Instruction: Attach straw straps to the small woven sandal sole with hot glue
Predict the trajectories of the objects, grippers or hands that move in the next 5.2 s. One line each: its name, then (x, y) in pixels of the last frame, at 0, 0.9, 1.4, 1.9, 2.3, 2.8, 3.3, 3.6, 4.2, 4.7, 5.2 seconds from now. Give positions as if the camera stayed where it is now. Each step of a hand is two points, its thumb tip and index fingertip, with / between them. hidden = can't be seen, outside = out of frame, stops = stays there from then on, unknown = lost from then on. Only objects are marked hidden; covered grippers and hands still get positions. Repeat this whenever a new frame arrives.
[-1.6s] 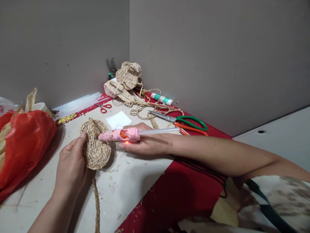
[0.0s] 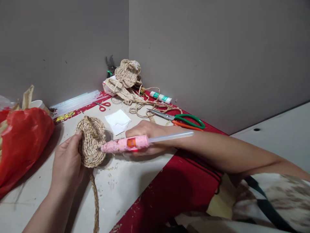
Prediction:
small woven straw sandal sole: (92, 142) (92, 144) (95, 146) (95, 146) (94, 143) (92, 141) (93, 142) (93, 141) (97, 139) (101, 140) (102, 141)
pink hot glue gun: (128, 144) (142, 130) (148, 125) stops
left hand: (86, 133)/(89, 134) (87, 134)/(90, 136) (91, 135)/(96, 138) (90, 136)/(95, 142) (93, 140)/(91, 142) (93, 136)/(91, 144) (93, 137)/(94, 137) (92, 136)/(91, 132) (97, 140)/(90, 128) (99, 144)/(92, 130) (101, 143)/(95, 129)
right hand: (129, 153)/(129, 151) (101, 145)/(101, 131) (95, 149)/(100, 141) (95, 149)/(100, 144) (97, 143)/(96, 144) (100, 137)/(96, 138) (99, 140)/(94, 143) (101, 129)/(95, 130) (103, 135)/(110, 133) (107, 138)/(115, 135) (109, 138)/(109, 134)

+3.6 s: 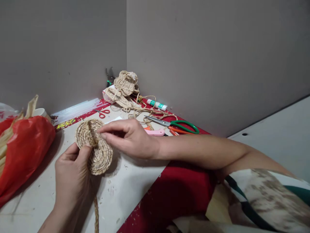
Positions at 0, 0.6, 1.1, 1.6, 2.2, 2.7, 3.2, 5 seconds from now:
small woven straw sandal sole: (94, 147) (99, 145) (102, 146) (103, 147) (106, 149) (97, 145) (97, 147) (103, 152)
left hand: (94, 142)/(92, 138) (98, 146)/(92, 135) (100, 150)/(93, 137) (102, 149)/(96, 136) (107, 146)/(98, 136) (95, 145)/(91, 134) (96, 147)/(91, 136) (87, 141)/(85, 150)
right hand: (103, 136)/(97, 137) (104, 142)/(111, 140) (109, 144)/(116, 141) (110, 144)/(110, 140) (109, 145)/(113, 144) (105, 144)/(113, 144) (104, 146)/(111, 146) (109, 143)/(109, 142)

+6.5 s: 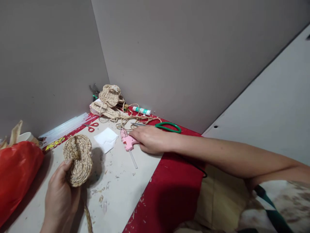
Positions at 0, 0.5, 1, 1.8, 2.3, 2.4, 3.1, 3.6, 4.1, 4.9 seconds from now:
small woven straw sandal sole: (78, 160) (83, 161) (86, 163) (90, 165) stops
pink hot glue gun: (128, 140) (144, 114) (122, 144) (120, 151) (121, 150) (121, 149) (123, 152) (124, 153) (124, 149) (124, 148)
left hand: (74, 161)/(75, 156) (77, 161)/(75, 158) (80, 165)/(82, 165) (86, 165)/(91, 170) (87, 166)/(90, 173) (86, 166)/(90, 173) (86, 165)/(90, 171) (87, 166)/(91, 172) (85, 165)/(89, 164) (87, 164)/(91, 162)
right hand: (140, 143)/(134, 140) (143, 127)/(139, 125) (117, 158)/(109, 165) (115, 164)/(102, 169) (117, 164)/(103, 166) (117, 163)/(103, 164) (117, 166)/(103, 165) (118, 167)/(103, 163) (118, 162)/(104, 159) (117, 161)/(116, 169)

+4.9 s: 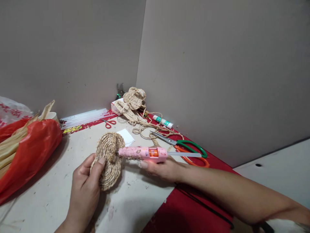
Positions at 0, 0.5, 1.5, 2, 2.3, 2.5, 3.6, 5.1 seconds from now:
small woven straw sandal sole: (108, 161) (95, 153) (93, 151) (97, 154) (97, 154) (99, 152) (100, 149) (100, 171)
left hand: (106, 157)/(107, 157) (90, 152)/(91, 150) (97, 151)/(96, 144) (103, 154)/(101, 148) (102, 152)/(101, 148) unknown

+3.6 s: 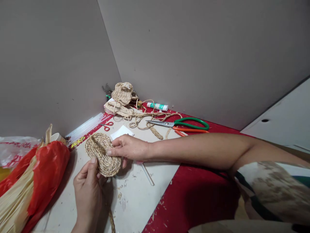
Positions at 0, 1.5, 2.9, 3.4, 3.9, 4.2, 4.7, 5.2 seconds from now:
small woven straw sandal sole: (103, 155) (108, 173) (115, 165) (116, 163) stops
braided straw rope with frayed end: (112, 220) (112, 220) (106, 216) (117, 225) (93, 200) (94, 164) (102, 159) (105, 160)
left hand: (99, 158)/(102, 161) (94, 160)/(90, 156) (95, 177)/(89, 172) (103, 186)/(96, 187) (101, 190)/(99, 183) (96, 165)/(95, 165) (102, 162)/(102, 162) (104, 158)/(104, 162)
right hand: (102, 155)/(111, 158) (112, 172)/(115, 172) (122, 197)/(142, 195) (120, 191)/(115, 175) (122, 168)/(122, 165) (112, 146)/(111, 146) (116, 146)/(115, 146) (118, 146)/(116, 146)

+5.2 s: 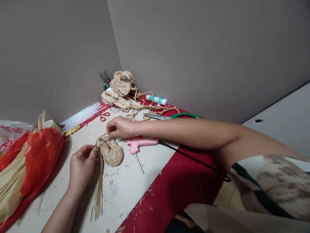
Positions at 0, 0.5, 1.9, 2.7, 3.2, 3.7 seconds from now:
small woven straw sandal sole: (110, 151) (110, 151) (110, 151) (110, 151) (110, 151) (104, 155)
braided straw rope with frayed end: (99, 149) (101, 152) (99, 153) (97, 151) (98, 151) (92, 151)
left hand: (98, 147)/(97, 151) (99, 148)/(97, 151) (101, 147)/(98, 148) (97, 147)/(94, 149) (98, 149)/(97, 148) (92, 147)/(87, 146)
right hand: (112, 136)/(111, 137) (115, 138)/(112, 139) (118, 141)/(120, 145) (117, 143)/(120, 145) (116, 144)/(120, 145) (112, 146)/(115, 148)

